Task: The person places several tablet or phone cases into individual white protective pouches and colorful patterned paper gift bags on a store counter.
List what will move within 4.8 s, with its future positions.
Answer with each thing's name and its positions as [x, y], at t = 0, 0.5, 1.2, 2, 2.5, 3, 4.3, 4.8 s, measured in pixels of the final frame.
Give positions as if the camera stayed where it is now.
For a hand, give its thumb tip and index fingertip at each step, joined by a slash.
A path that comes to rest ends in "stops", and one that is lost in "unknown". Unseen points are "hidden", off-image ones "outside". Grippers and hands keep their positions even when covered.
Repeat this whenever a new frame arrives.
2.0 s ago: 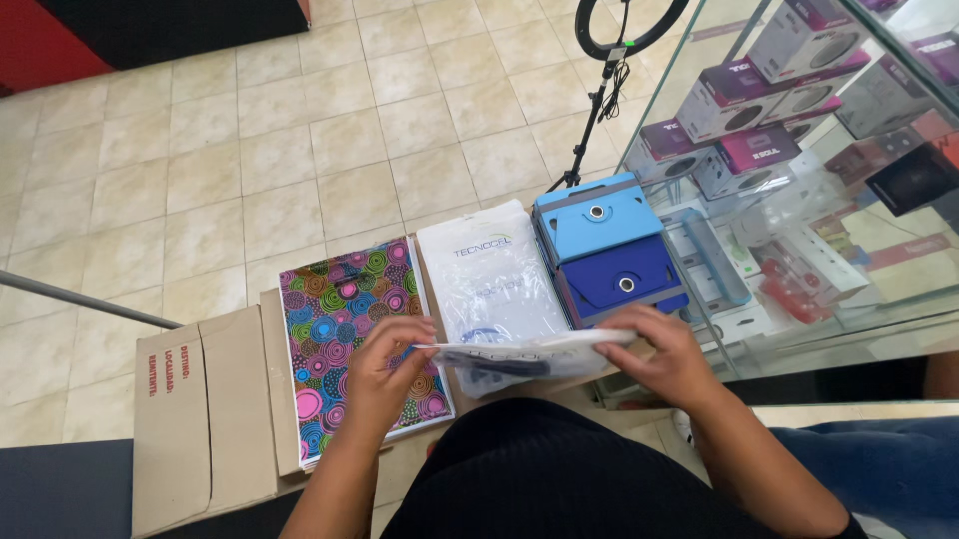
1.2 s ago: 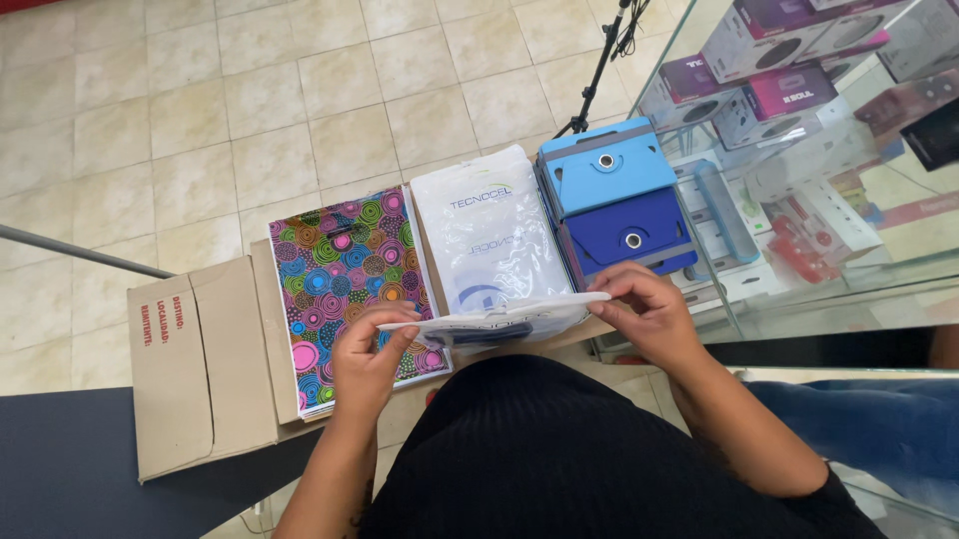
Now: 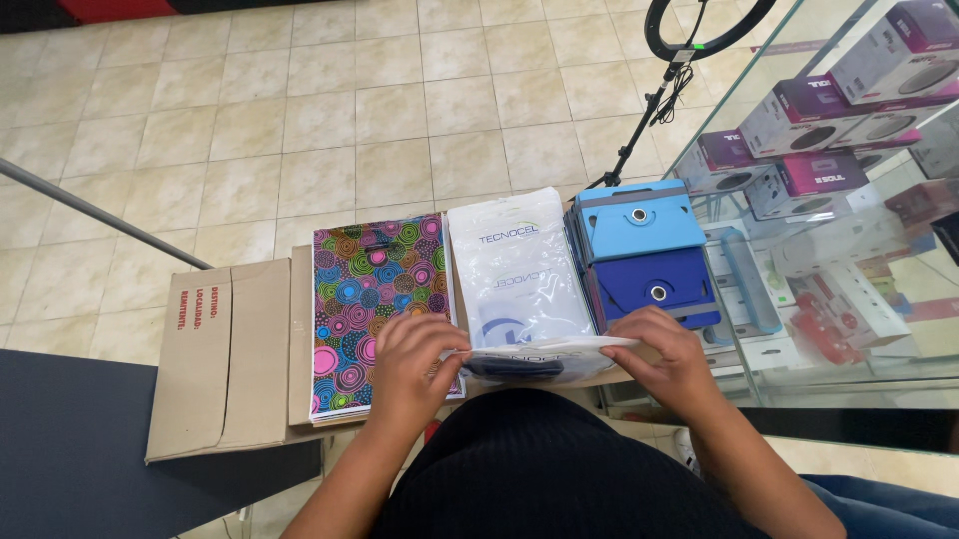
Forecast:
white Tecnocel pouch with dark blue tablet case: [536, 359] [532, 365] [531, 366] [534, 375] [531, 378] [531, 390] [559, 384] [561, 308]
left hand: [466, 352]/[469, 346] [480, 354]/[474, 352] [498, 364]/[490, 361] [525, 376]/[517, 370] [528, 375]/[522, 372] [514, 391]/[505, 385] [453, 372]/[460, 376] [388, 301]/[414, 274]
right hand: [601, 346]/[604, 341] [586, 351]/[586, 345] [571, 354]/[570, 346] [541, 367]/[544, 363] [533, 371]/[532, 367] [542, 378]/[551, 379] [622, 432]/[597, 348] [577, 369]/[579, 348]

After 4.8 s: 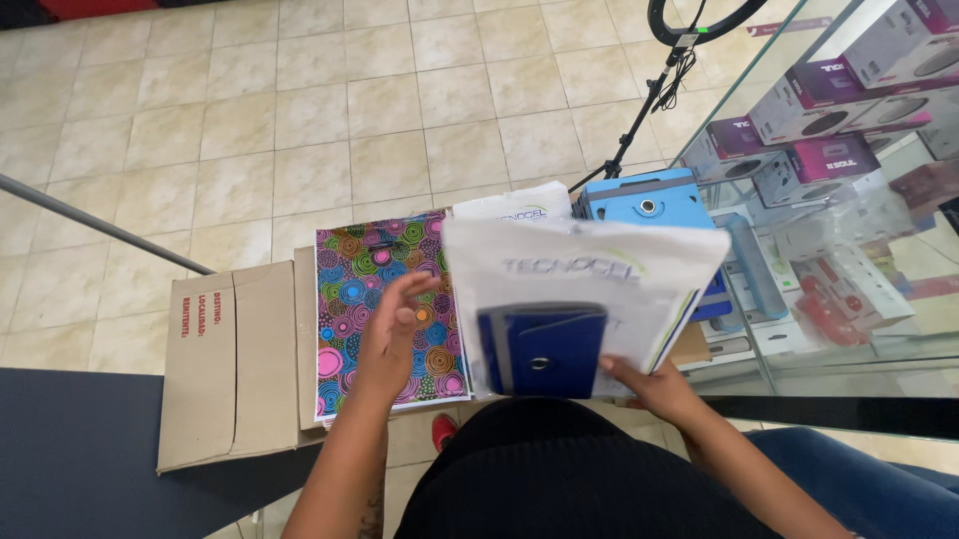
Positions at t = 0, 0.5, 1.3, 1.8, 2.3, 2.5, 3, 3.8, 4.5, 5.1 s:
white Tecnocel pouch with dark blue tablet case: [577, 307] [739, 279] [692, 308] [674, 301] [672, 286] [706, 279] [710, 249] [657, 218] [592, 226] [391, 200]
colorful patterned gift bag: [387, 311] [391, 307] [521, 307] [455, 308] [448, 308] [447, 302] [457, 308] [483, 315] [510, 403] [479, 350]
left hand: [407, 310]/[429, 279] [452, 364]/[434, 333] [467, 391]/[493, 383] [490, 357]/[483, 350] [532, 321]/[529, 327] [521, 314]/[522, 322] [517, 323]/[515, 330] [558, 346]/[556, 349] [493, 390]/[486, 348] [412, 349]/[409, 321]
right hand: [595, 368]/[595, 346] [694, 339]/[700, 324] [650, 348]/[655, 337] [639, 347]/[647, 338] [639, 351]/[653, 336] [664, 340]/[677, 328] [640, 323]/[646, 319] [602, 320]/[609, 292] [629, 329]/[605, 316] [605, 317]/[600, 304]

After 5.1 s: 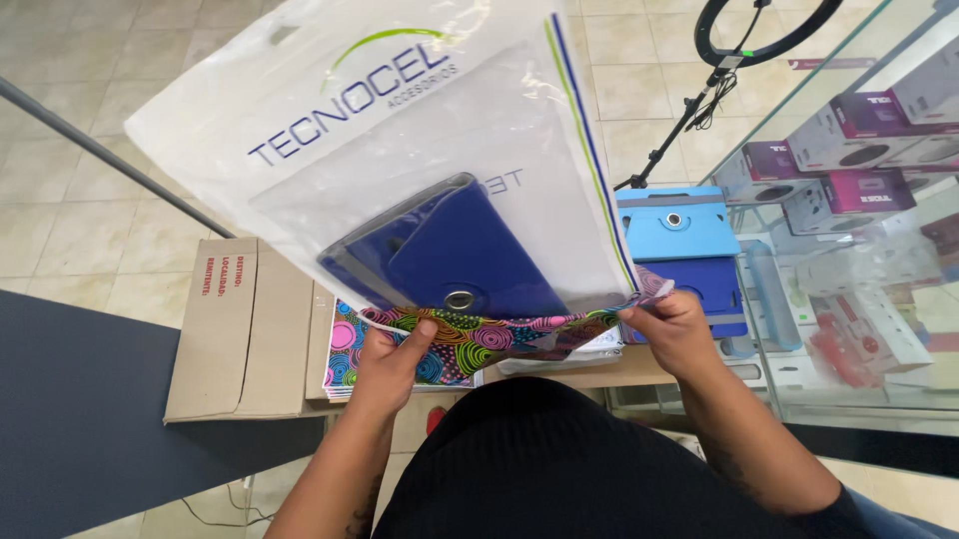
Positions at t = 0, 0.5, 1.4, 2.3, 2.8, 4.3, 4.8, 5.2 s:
white Tecnocel pouch with dark blue tablet case: [427, 180] [507, 283] hidden hidden hidden hidden hidden hidden
colorful patterned gift bag: [494, 337] [495, 346] [518, 259] [468, 229] [243, 313] [289, 280] stops
white Tecnocel pouch: [562, 356] [562, 356] [562, 356] [562, 356] [562, 356] [526, 286] [634, 269] [646, 295]
left hand: [430, 326]/[430, 300] [402, 336]/[406, 319] [359, 331]/[359, 322] [412, 331]/[420, 319] [233, 379]/[226, 377] [447, 250]/[471, 263] [569, 301]/[617, 282] [637, 440]/[670, 366]
right hand: [623, 320]/[618, 307] [641, 293]/[626, 300] [620, 204]/[624, 204] [712, 172]/[714, 164] [643, 283]/[641, 274] [525, 367]/[524, 365] [630, 390]/[618, 354] [669, 370]/[647, 353]

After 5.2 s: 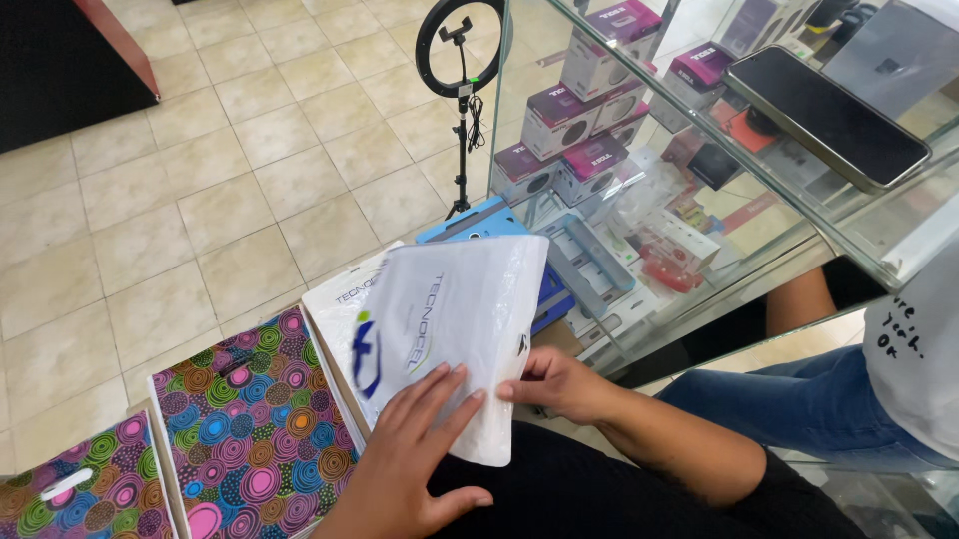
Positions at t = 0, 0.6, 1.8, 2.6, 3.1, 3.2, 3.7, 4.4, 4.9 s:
white Tecnocel pouch: [450, 337] [425, 425] [352, 515] [381, 461] [366, 496] [344, 501] [349, 465] [387, 476] [382, 486]
dark blue tablet case: [551, 292] [551, 292] [551, 292] [551, 292] [512, 299] [513, 300] [520, 312] [445, 428] [419, 463]
left hand: [491, 481]/[484, 398] [409, 444]/[403, 439] [363, 506]/[375, 453] unknown
right hand: [501, 392]/[481, 384] [442, 430]/[436, 425] [409, 468]/[417, 463] [467, 441]/[452, 421] [545, 288]/[551, 309] [547, 293]/[548, 307] [570, 312]/[574, 311] [527, 395]/[508, 354] [455, 465]/[436, 435]

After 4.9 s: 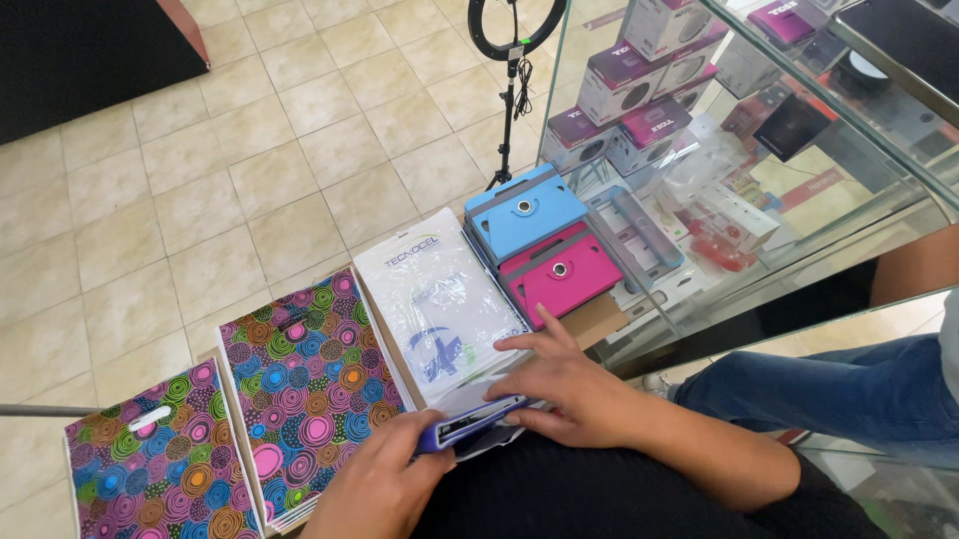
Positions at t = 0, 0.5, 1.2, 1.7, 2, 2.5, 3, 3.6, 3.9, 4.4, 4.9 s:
white Tecnocel pouch: [477, 427] [464, 423] [471, 411] [473, 409] [476, 411] [472, 416] [475, 411] [484, 408] [490, 402] [495, 395] [480, 398]
left hand: [449, 472]/[449, 448] [441, 469]/[450, 452] [430, 477]/[438, 456] [436, 471]/[444, 451] [436, 470]/[444, 451] [440, 467]/[449, 445] [453, 454]/[458, 437] [479, 439]/[472, 425] [487, 432]/[476, 421] [475, 418]/[488, 392] [490, 405]/[481, 376]
right hand: [509, 424]/[490, 395] [486, 432]/[476, 411] [535, 378]/[529, 372] [523, 380]/[515, 371] [516, 389]/[514, 379] [510, 391]/[504, 389] [500, 400]/[500, 395] [491, 413]/[490, 397] [494, 405]/[499, 398] [506, 398]/[509, 392] [497, 394]/[499, 395]

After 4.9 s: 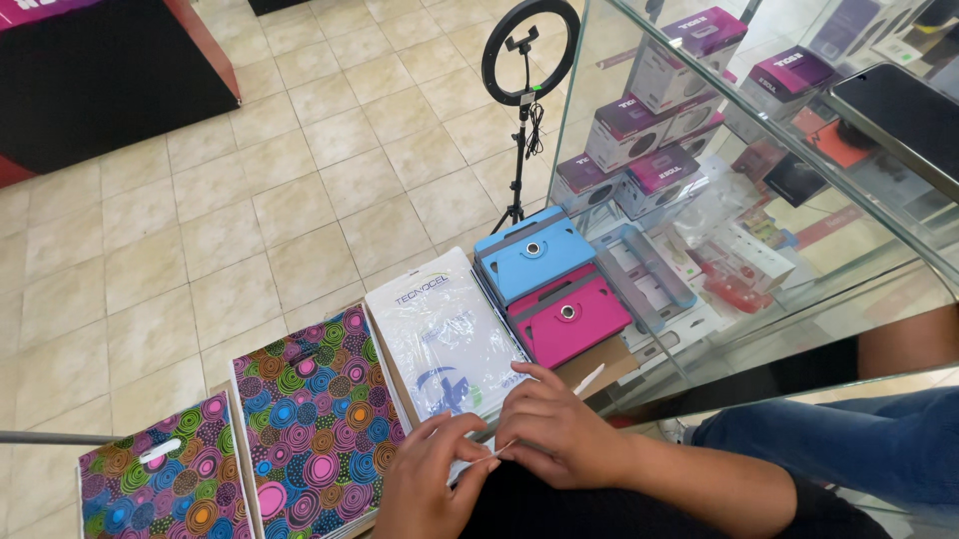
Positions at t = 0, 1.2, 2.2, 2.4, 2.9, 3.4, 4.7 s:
white Tecnocel pouch: [482, 452] [500, 439] [582, 335] [583, 336] [593, 330] [653, 312] [623, 262]
dark blue tablet case: hidden hidden [566, 376] [554, 378] [566, 378] [617, 366] [596, 336]
colorful patterned gift bag: [319, 424] [319, 424] [325, 372] [429, 347] [419, 386] [419, 390] [477, 390]
left hand: [493, 458]/[485, 427] [363, 445]/[358, 450] [336, 421]/[332, 406] [399, 446]/[412, 409] [467, 416]/[460, 392] [504, 388]/[493, 390] [434, 378]/[404, 317]
right hand: [499, 450]/[502, 451] [526, 463]/[502, 409] [575, 380]/[576, 378] [566, 376]/[566, 376] [569, 387]/[576, 383] [624, 396]/[634, 371] [621, 360]/[614, 334]

